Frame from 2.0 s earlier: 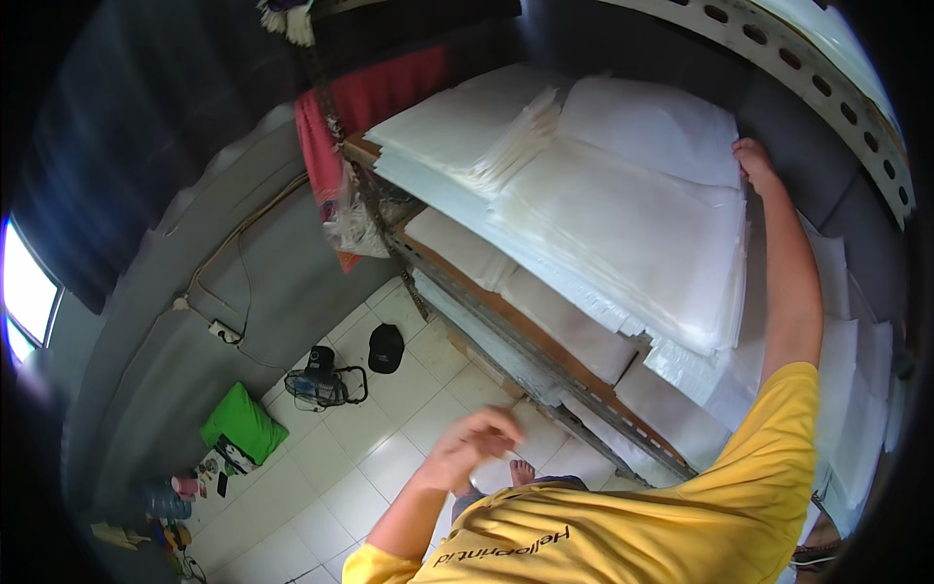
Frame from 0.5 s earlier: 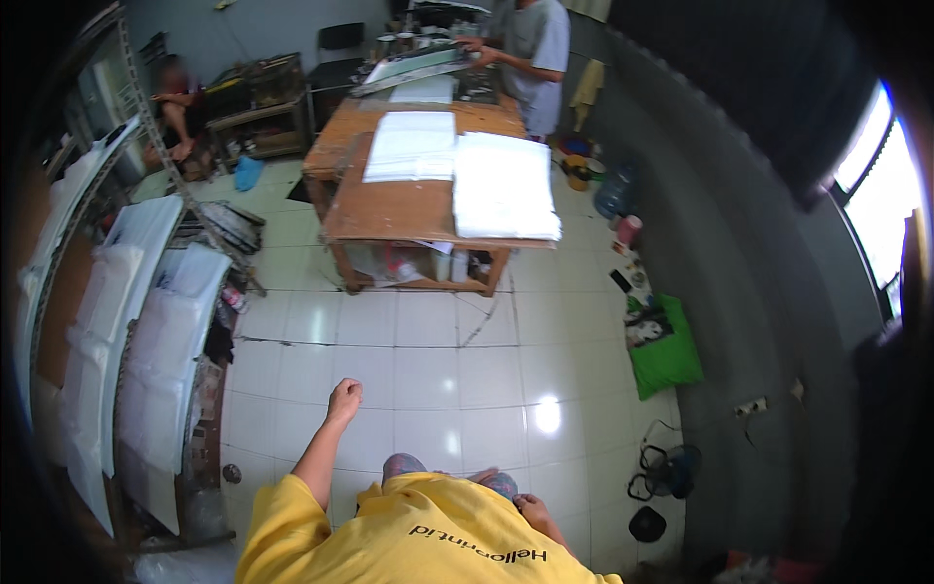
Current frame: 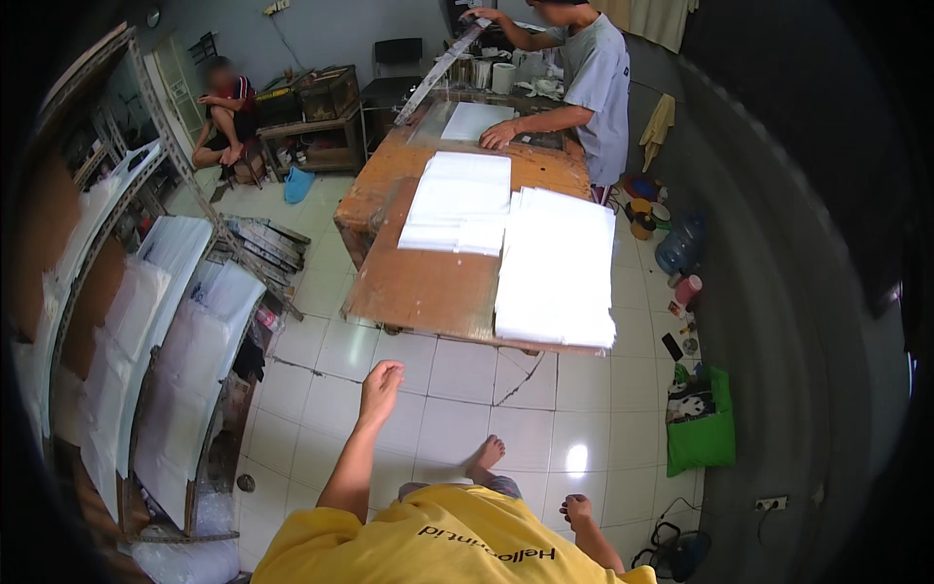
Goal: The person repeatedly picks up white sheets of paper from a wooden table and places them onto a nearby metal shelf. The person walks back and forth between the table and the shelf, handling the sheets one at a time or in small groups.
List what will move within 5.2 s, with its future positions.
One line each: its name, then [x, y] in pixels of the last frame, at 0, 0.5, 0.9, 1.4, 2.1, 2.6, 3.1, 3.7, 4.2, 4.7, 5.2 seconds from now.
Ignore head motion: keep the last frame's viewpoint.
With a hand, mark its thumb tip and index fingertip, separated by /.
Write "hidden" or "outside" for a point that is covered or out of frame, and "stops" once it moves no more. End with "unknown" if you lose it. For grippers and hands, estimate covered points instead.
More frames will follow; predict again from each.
white translucent sheet: [477, 123] [477, 123] [452, 172] [514, 254] outside hidden hidden hidden hidden hidden hidden
left hand: [399, 368]/[401, 367] [420, 242]/[415, 230] [402, 228]/[406, 226] [497, 321]/[491, 322] [561, 555]/[565, 551] [521, 581]/[518, 574] [530, 578]/[526, 573] [523, 570]/[525, 563] [529, 542]/[527, 535] [430, 336]/[430, 322] [426, 313]/[417, 291]
right hand: [568, 497]/[567, 496] [594, 426]/[591, 425] [576, 501]/[575, 502] [546, 419]/[548, 417] outside unknown

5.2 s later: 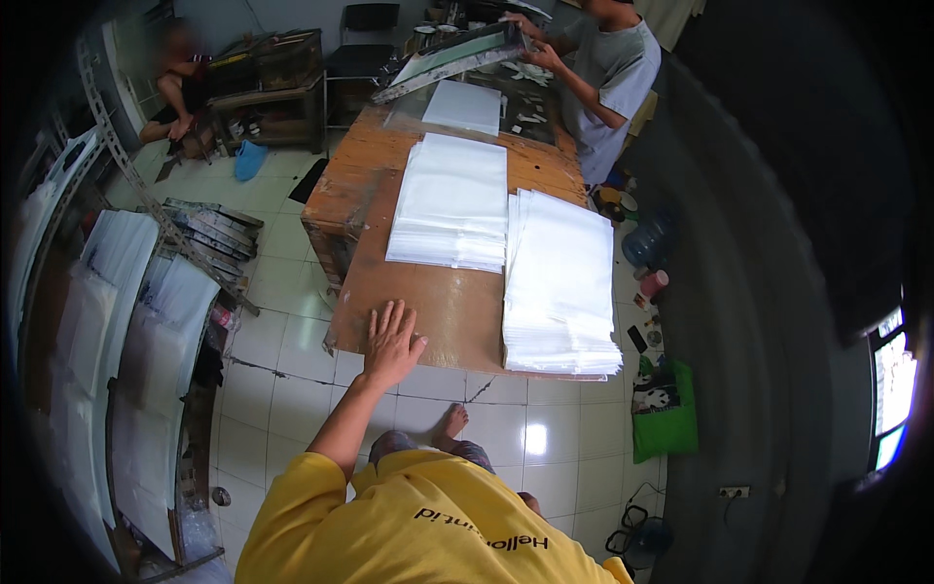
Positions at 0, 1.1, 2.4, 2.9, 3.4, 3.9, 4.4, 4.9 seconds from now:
white translucent sheet: [464, 107] [432, 182] outside hidden hidden hidden hidden hidden
left hand: [422, 339]/[409, 311] [385, 239]/[380, 228] [525, 566]/[543, 561] outside outside outside outside [457, 532]/[455, 522]
right hand: [514, 495]/[514, 492] [553, 454]/[552, 453] outside unknown

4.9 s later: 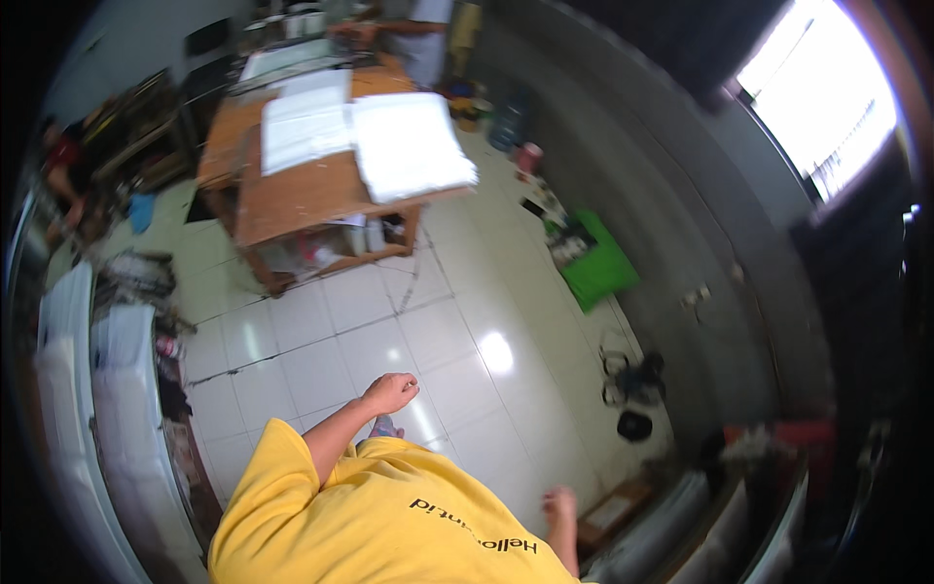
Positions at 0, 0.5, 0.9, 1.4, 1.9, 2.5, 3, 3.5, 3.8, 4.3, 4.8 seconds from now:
white translucent sheet: hidden hidden hidden [299, 45] [299, 45] [299, 45] [280, 114] [402, 219] [446, 365] outside hidden
left hand: [416, 389]/[413, 385] [311, 286]/[310, 280] [306, 192]/[296, 179] [321, 174]/[301, 155] [319, 171]/[300, 156] [283, 156]/[275, 143] [287, 158]/[286, 158] [403, 306]/[407, 301] [421, 410]/[428, 405] [473, 442]/[472, 439] [442, 507]/[436, 503]
right hand: [555, 488]/[552, 488] [476, 354]/[475, 355] [451, 326]/[453, 328] [473, 291]/[471, 293] [459, 293]/[459, 297] [466, 299]/[466, 301] [457, 297]/[457, 303] [424, 279]/[425, 270] [474, 414]/[472, 403] outside unknown

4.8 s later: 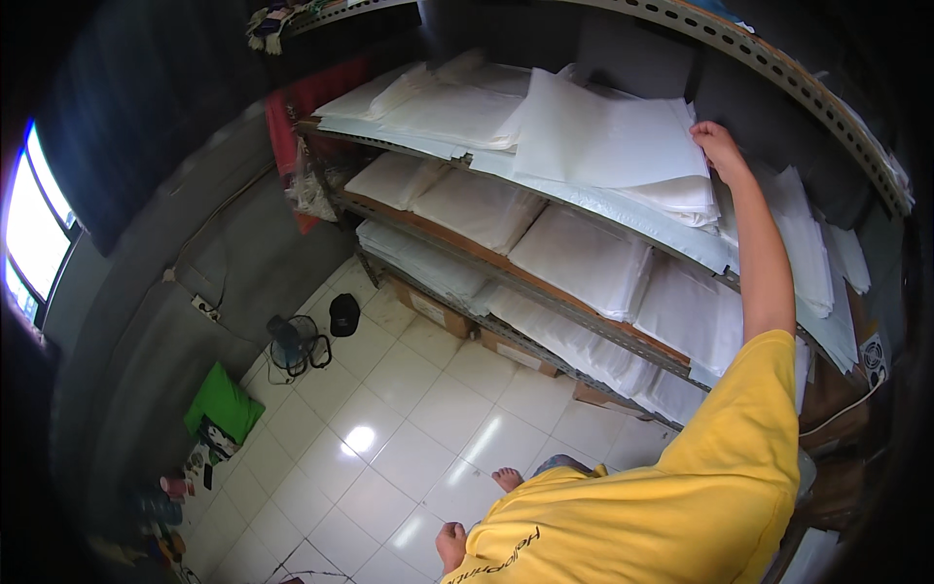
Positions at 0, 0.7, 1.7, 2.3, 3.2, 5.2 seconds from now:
white translucent sheet: [610, 139] [621, 158] stops
left hand: [457, 526]/[459, 528] [446, 546]/[446, 546] outside unknown
right hand: [695, 137]/[691, 134] [696, 148]/[696, 146] [348, 544]/[349, 542] [357, 541]/[359, 538] [307, 553]/[310, 549] [756, 147]/[747, 142]

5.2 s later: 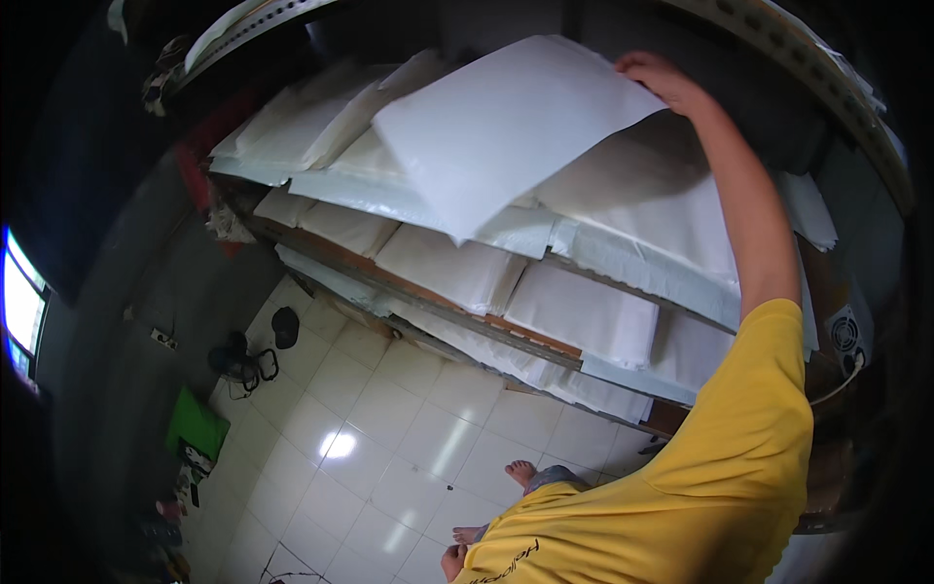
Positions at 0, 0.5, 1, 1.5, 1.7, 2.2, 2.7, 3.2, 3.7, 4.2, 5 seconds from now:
white translucent sheet: [511, 131] [647, 126] [660, 129] hidden hidden hidden hidden hidden hidden hidden [649, 132]
left hand: [462, 545]/[464, 546] [433, 536]/[434, 537] [445, 542]/[445, 543] [436, 582]/[439, 580] outside outside unknown
right hand: [617, 81]/[607, 78] [719, 119]/[720, 124] [727, 115]/[730, 118] [392, 146]/[386, 147] [305, 412]/[305, 407] [350, 565]/[352, 561] [295, 563]/[298, 561] [303, 548]/[306, 544] [300, 583]/[302, 580] [331, 579]/[334, 575] outside

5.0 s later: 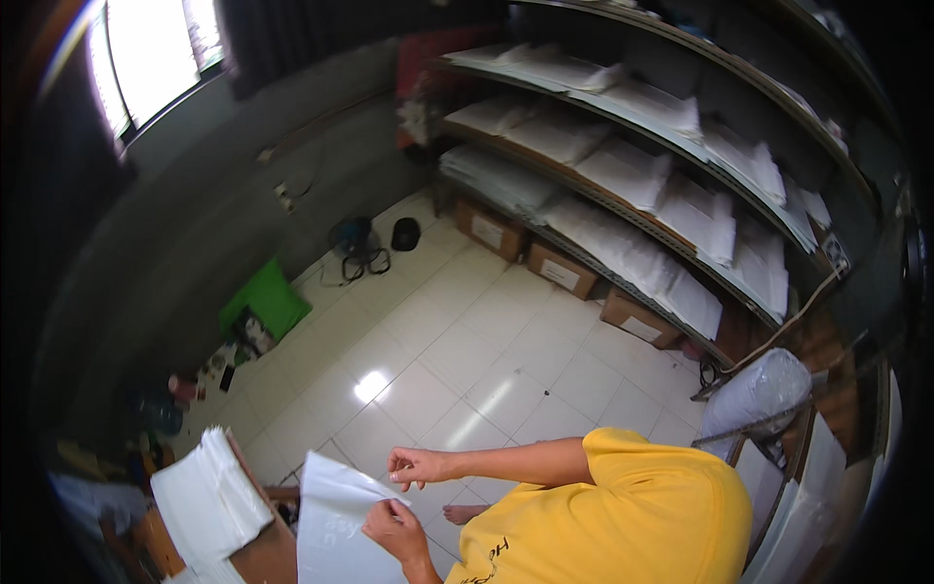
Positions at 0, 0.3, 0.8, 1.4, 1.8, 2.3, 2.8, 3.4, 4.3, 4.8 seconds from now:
white translucent sheet: [347, 529] [489, 392] [661, 209] [726, 132] [734, 163] [743, 160] [743, 160] hidden hidden hidden
left hand: [393, 503]/[394, 509] [529, 422]/[528, 426] [546, 366]/[541, 370] [544, 349]/[543, 355] [552, 323]/[552, 328] [539, 354]/[539, 359] [538, 411]/[535, 417] [373, 531]/[369, 531] outside outside
right hand: [393, 478]/[392, 474] [517, 395]/[510, 391] [667, 189]/[661, 188] [773, 154]/[771, 152] [780, 188]/[777, 186] [770, 162]/[769, 162] [629, 331]/[630, 334] [582, 399]/[581, 401] [486, 455]/[487, 448] [487, 471]/[488, 467]

